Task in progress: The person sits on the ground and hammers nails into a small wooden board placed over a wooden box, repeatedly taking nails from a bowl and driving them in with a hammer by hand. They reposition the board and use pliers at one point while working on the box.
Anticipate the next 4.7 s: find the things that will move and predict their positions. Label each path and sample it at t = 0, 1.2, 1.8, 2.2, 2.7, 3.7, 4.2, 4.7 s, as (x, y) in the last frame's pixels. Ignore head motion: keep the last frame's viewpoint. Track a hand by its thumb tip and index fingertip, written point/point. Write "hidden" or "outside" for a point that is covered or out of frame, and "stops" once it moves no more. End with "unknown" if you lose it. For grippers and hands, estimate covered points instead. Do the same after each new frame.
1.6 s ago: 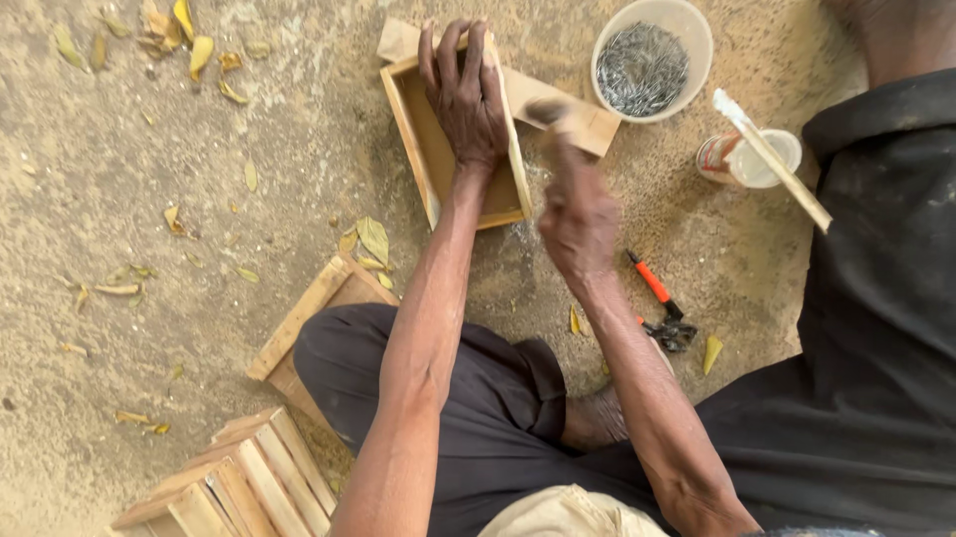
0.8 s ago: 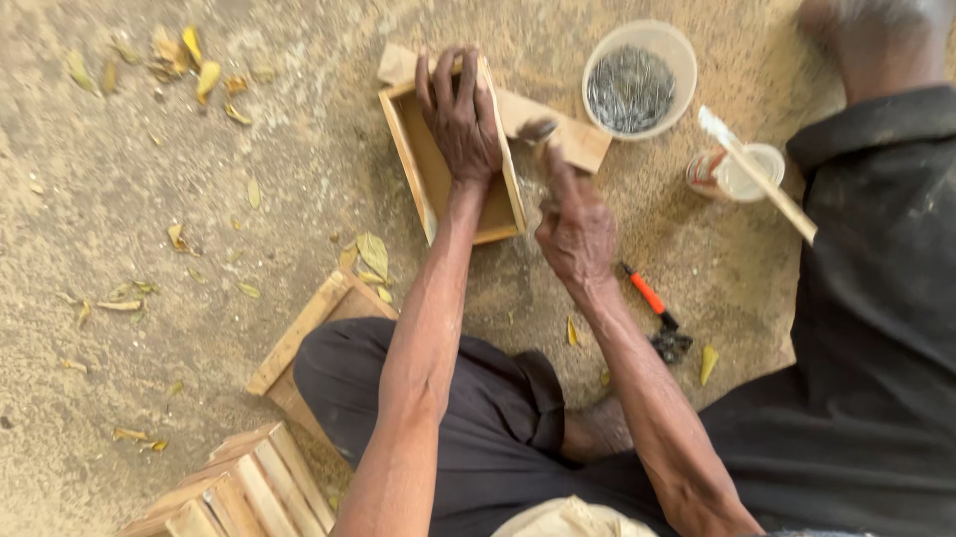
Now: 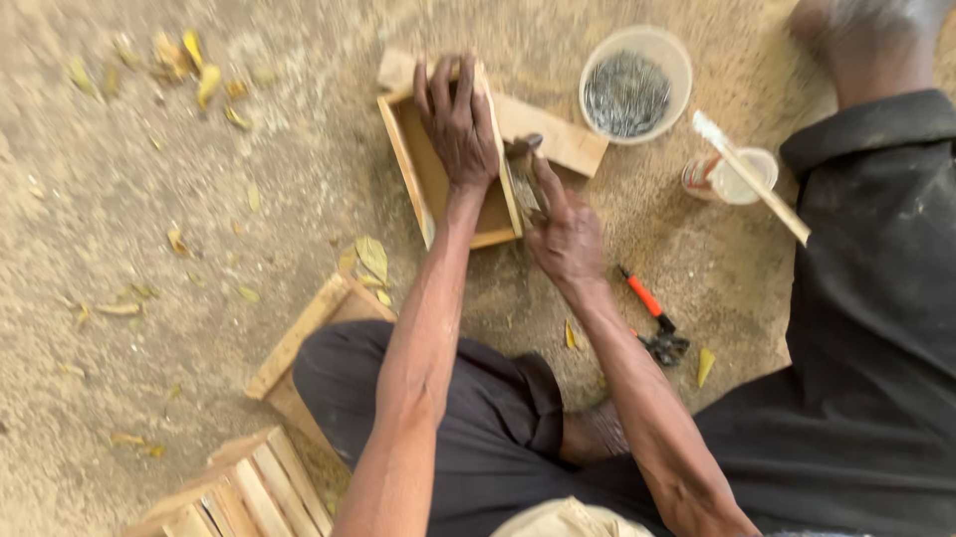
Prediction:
small wooden box with a brown board bottom: (448, 161) (451, 160) (415, 221) (460, 264) (474, 273) (468, 269) (463, 268) (460, 268)
wooden-handled hammer: (530, 182) (595, 267) (616, 294) (602, 309) (600, 308) (609, 349) (571, 335) (564, 337)
left hand: (476, 93)/(472, 58) (452, 86)/(444, 44) (416, 225)/(402, 217) (472, 316)/(474, 306) (475, 327)/(509, 291) (505, 295)/(437, 244) (496, 291)/(424, 246) (493, 288)/(420, 245)
right hand: (546, 211)/(545, 154) (583, 269)/(595, 217) (584, 272)/(607, 221) (589, 289)/(605, 239) (603, 297)/(615, 255) (581, 326)/(608, 285) (555, 331)/(562, 294) (556, 327)/(569, 286)

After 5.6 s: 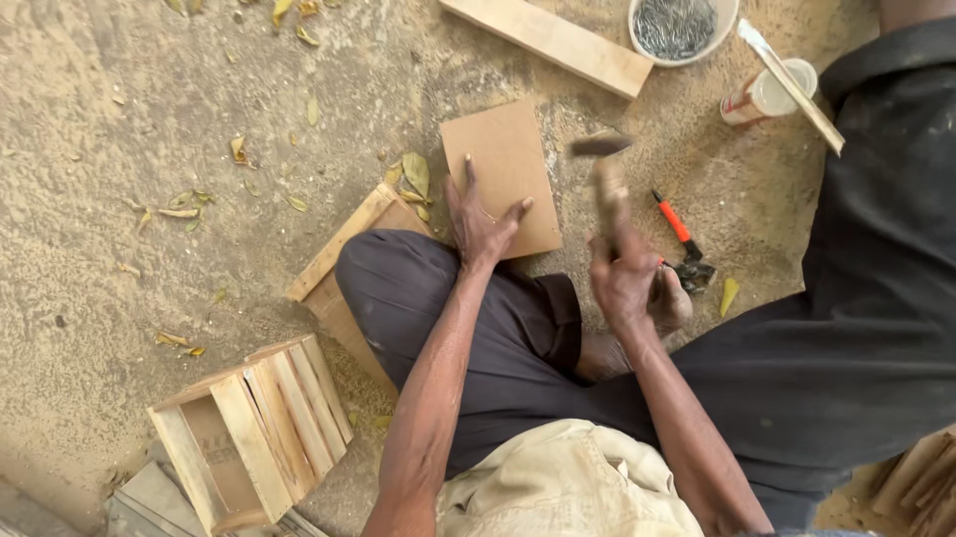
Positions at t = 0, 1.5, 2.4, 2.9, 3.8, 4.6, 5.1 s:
small wooden box with a brown board bottom: (500, 185) (502, 186) (522, 215) (531, 239) (516, 192) (512, 178) (512, 173)
wooden-handled hammer: (609, 185) (629, 211) stops
left hand: (531, 205)/(464, 161) (501, 146)/(455, 106) (451, 226)/(393, 190) (460, 259)/(405, 204) (453, 167)/(451, 159) (464, 170)/(450, 170) (461, 178)/(422, 155)
right hand: (597, 238)/(615, 191) (547, 256)/(565, 236) (627, 243)/(633, 225) (660, 256)/(709, 228) (565, 192)/(611, 122) (576, 177)/(610, 115) (629, 203)/(626, 160)

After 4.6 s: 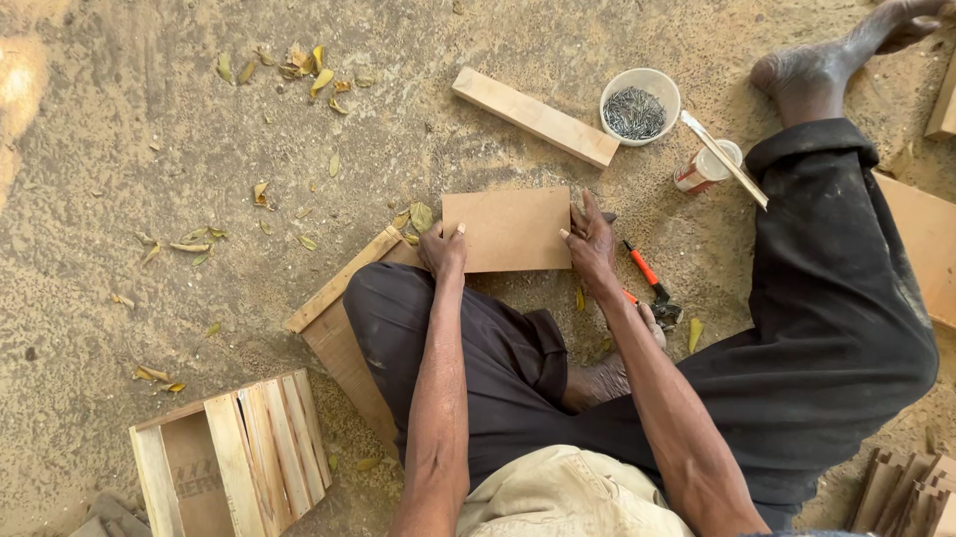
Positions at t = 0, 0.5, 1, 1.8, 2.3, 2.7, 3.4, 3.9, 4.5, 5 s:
left hand: (463, 223)/(451, 224) (460, 231)/(427, 209) (629, 140)/(637, 124) (643, 99)/(653, 88) (658, 105)/(662, 98) (652, 100)/(657, 106) (520, 184)/(530, 177) (567, 145)/(571, 150) (570, 149)/(570, 150) (648, 109)/(648, 115)
right hand: (561, 230)/(588, 182) (606, 253)/(602, 218) (613, 301)/(616, 261) (630, 287)/(624, 244) (627, 286)/(623, 246) (624, 285)/(622, 245) (623, 282)/(620, 246) (624, 284)/(619, 248) (616, 281)/(615, 246) (616, 282)/(612, 249)

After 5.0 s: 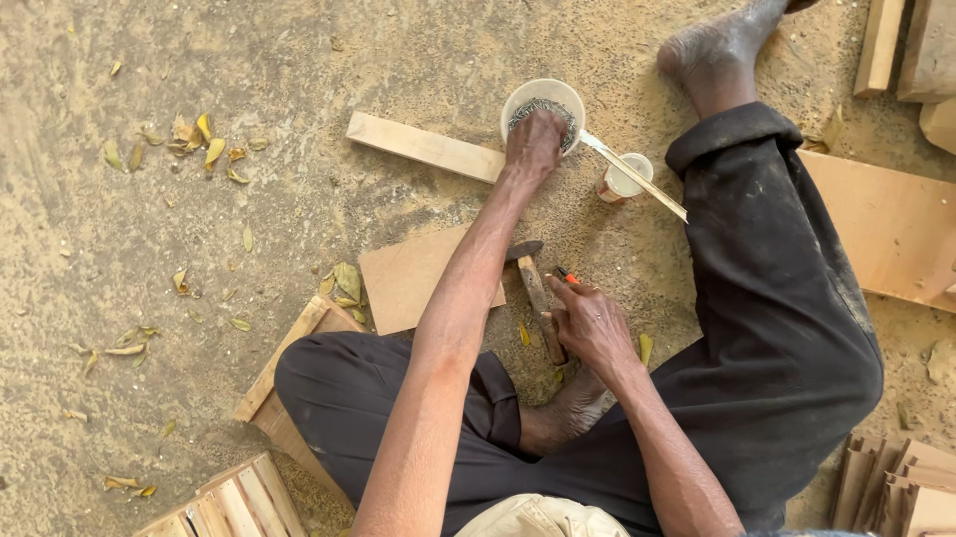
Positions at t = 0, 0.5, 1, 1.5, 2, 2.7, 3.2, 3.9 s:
wooden-handled hammer: (536, 291) (536, 291) (536, 291) (536, 291) (536, 291) (547, 280) (529, 263) (506, 266)
left hand: (561, 117)/(563, 122) (557, 118)/(560, 114) (471, 224)/(472, 228) (467, 229)/(467, 222) (482, 228)/(479, 223) stops
right hand: (559, 313)/(550, 278) (555, 310)/(547, 275) (522, 278)/(523, 232) (500, 257)/(519, 203) (549, 308)/(554, 265) (557, 317)/(565, 286) (542, 311)/(550, 269) (531, 307)/(522, 274)

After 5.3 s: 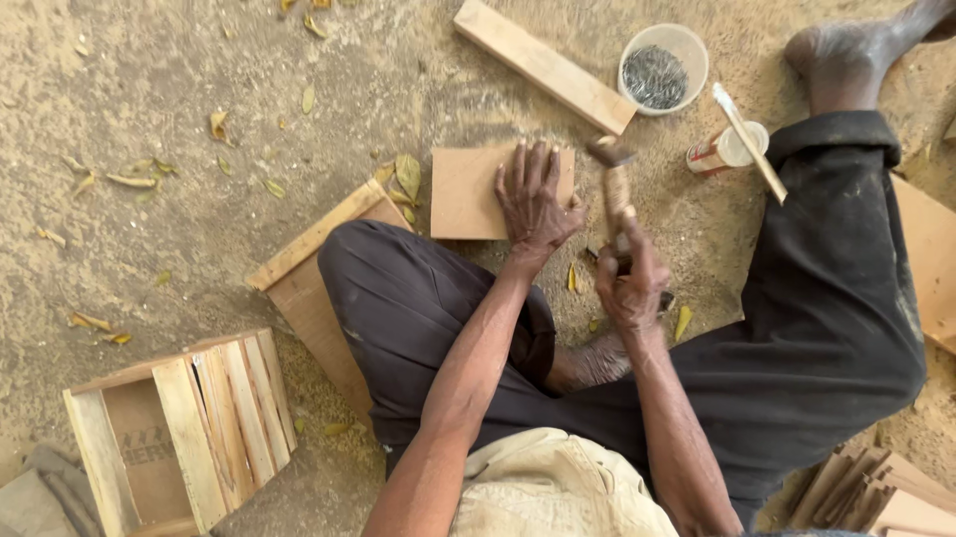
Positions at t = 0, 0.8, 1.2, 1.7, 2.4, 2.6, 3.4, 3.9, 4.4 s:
small wooden box with a brown board bottom: (502, 192) (502, 193) (502, 192) (500, 190) (501, 192) (501, 192) (496, 182) (494, 173) (494, 173)
wooden-handled hammer: (615, 195) (601, 189) (608, 196) (601, 190) (603, 200) (618, 198) (618, 215) (617, 219) (609, 210)
left hand: (574, 200)/(551, 153) (572, 199)/(551, 151) (571, 199)/(550, 152) (580, 195)/(551, 149) (569, 201)/(541, 139) (568, 199)/(541, 138) (545, 224)/(552, 173) (650, 111)/(659, 104) (663, 93)/(669, 89)
right hand: (614, 243)/(623, 213) (602, 243)/(611, 209) (606, 247)/(618, 216) (602, 246)/(613, 214) (603, 247)/(608, 213) (606, 247)/(616, 212) (606, 250)/(630, 221) (599, 241)/(620, 222) (593, 235)/(611, 217)

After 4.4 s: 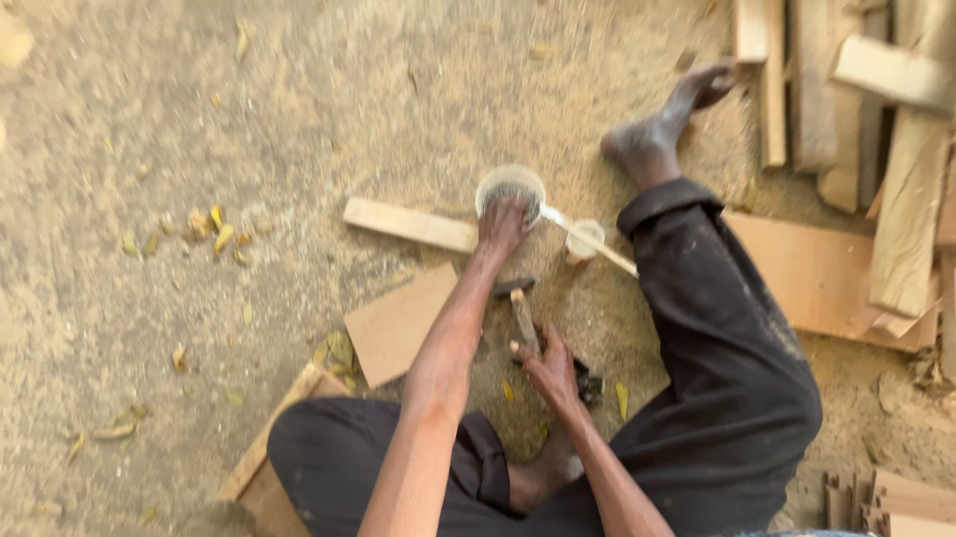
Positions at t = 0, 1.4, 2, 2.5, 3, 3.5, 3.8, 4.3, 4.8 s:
wooden-handled hammer: (524, 319) (527, 323) (527, 323) (528, 323) (531, 330) (505, 341) (499, 342) (495, 345) (488, 350)
left hand: (526, 213)/(528, 209) (439, 313)/(440, 307) (461, 322)/(459, 317) (469, 317)/(466, 313) (472, 321)/(463, 316) stops
right hand: (517, 347)/(530, 323) (490, 334)/(490, 293) (489, 341)/(497, 295) (541, 340)/(547, 304) (530, 354)/(545, 324) (528, 380)/(524, 332) (529, 381)/(519, 340) (524, 383)/(513, 343) (524, 385)/(506, 350)

